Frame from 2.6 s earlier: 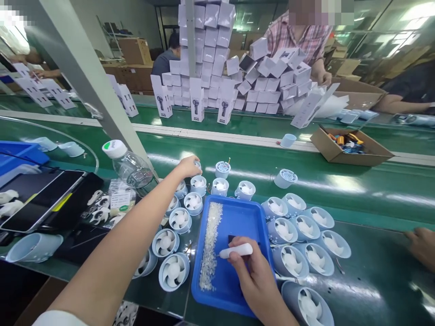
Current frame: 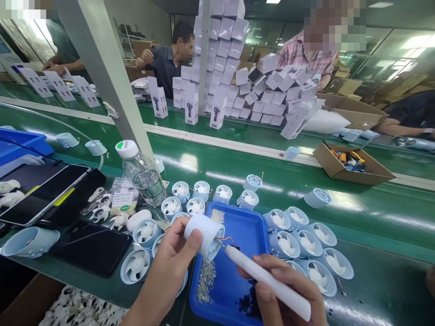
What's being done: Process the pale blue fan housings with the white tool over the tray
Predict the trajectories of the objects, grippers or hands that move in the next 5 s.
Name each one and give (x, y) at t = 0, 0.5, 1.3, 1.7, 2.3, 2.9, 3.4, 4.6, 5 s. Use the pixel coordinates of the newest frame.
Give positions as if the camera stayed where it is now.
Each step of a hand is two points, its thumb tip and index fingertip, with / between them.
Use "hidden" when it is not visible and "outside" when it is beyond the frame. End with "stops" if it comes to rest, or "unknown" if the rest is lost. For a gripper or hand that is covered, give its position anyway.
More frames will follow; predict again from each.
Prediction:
white pen-shaped tool: hidden hidden (262, 259) (248, 254) (247, 264) (256, 275) (263, 292) (242, 243) (239, 240)
pale blue fan housing: (205, 236) (207, 244) (227, 165) (238, 177) stops
pale blue fan housing: (247, 199) (247, 199) (247, 199) (251, 193) (198, 183) (182, 209) (177, 215) (197, 221) (192, 225)
left hand: (199, 225)/(204, 227) (190, 214)/(193, 237) (237, 171)/(234, 165) (259, 194)/(259, 186) (190, 165)/(203, 162) (175, 199)/(176, 193) (171, 202)/(173, 200) (191, 213)/(196, 206) (187, 214)/(192, 208)

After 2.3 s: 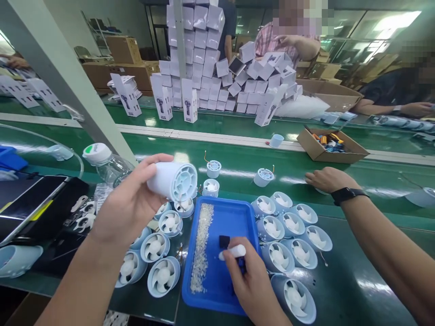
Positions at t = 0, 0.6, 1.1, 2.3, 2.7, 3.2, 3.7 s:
white pen-shaped tool: (232, 253) (241, 262) (247, 276) (227, 233) (224, 231) (225, 232) (221, 229)
pale blue fan housing: (173, 181) (161, 209) (157, 216) (179, 219) (174, 223) (172, 226) (170, 225)
left hand: (159, 164)/(174, 159) (150, 199)/(154, 193) (147, 203)/(151, 201) (171, 212)/(177, 204) (167, 213)/(174, 206) (165, 215)/(171, 208) (165, 214)/(170, 209)
right hand: (228, 246)/(227, 248) (239, 262)/(235, 258) (242, 271)/(240, 272) (226, 232)/(223, 229) (220, 232)/(218, 232) (222, 230)/(220, 230) (218, 228)/(216, 230)

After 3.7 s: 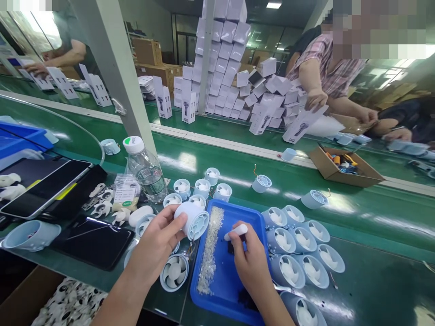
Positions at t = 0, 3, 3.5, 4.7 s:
white pen-shaped tool: (236, 233) (242, 221) (250, 228) (245, 255)
pale blue fan housing: (192, 220) (234, 166) (228, 167) (228, 167)
pale blue fan housing: (211, 176) (211, 176) (231, 181) hidden
left hand: (188, 209)/(191, 205) (231, 173)/(219, 155) (257, 177)/(254, 172) unknown
right hand: (233, 232)/(231, 233) (250, 231)/(229, 234) (250, 225)/(243, 227) (241, 257)/(239, 257)

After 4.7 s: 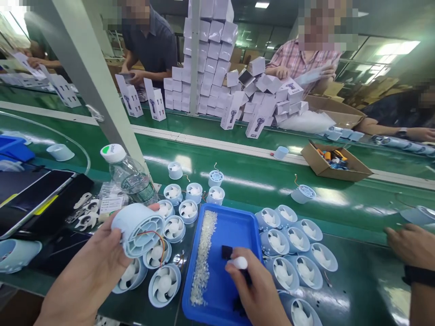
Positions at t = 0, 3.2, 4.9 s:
white pen-shaped tool: (237, 264) (246, 253) (261, 271)
pale blue fan housing: (175, 169) (175, 169) (137, 234)
right hand: (233, 266)/(231, 265) (243, 249)/(241, 249) (258, 268)/(255, 262)

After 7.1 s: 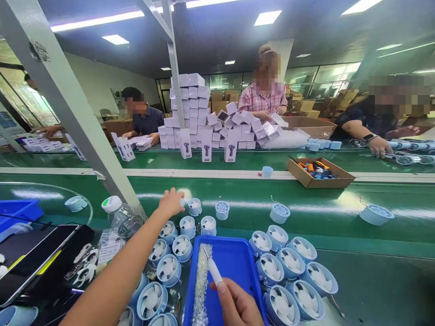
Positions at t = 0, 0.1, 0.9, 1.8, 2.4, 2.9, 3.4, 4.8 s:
white pen-shaped tool: hidden hidden (226, 276) (243, 307) outside (244, 311) outside hidden
pale blue fan housing: (179, 201) (183, 202) (227, 213) stops
pale blue fan housing: (194, 206) (194, 206) (155, 257) (136, 280) (143, 282) (152, 286) (152, 289) hidden
left hand: (191, 198)/(187, 193) (198, 197)/(196, 194) (145, 242)/(151, 236) (121, 269)/(132, 263) (129, 268)/(146, 257) (139, 273)/(148, 260) (142, 274)/(150, 260) unknown

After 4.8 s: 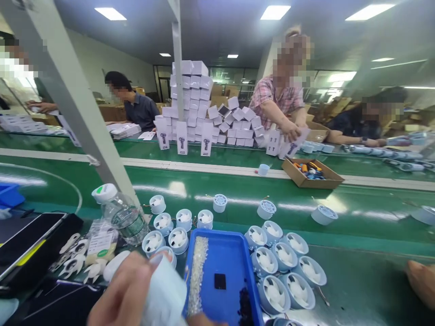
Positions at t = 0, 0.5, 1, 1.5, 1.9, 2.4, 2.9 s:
white pen-shaped tool: hidden hidden (230, 277) (222, 272) (227, 276) (238, 297) (255, 305)
pale blue fan housing: (157, 204) (157, 204) (169, 205) (181, 221) (141, 263) (133, 280) (136, 284)

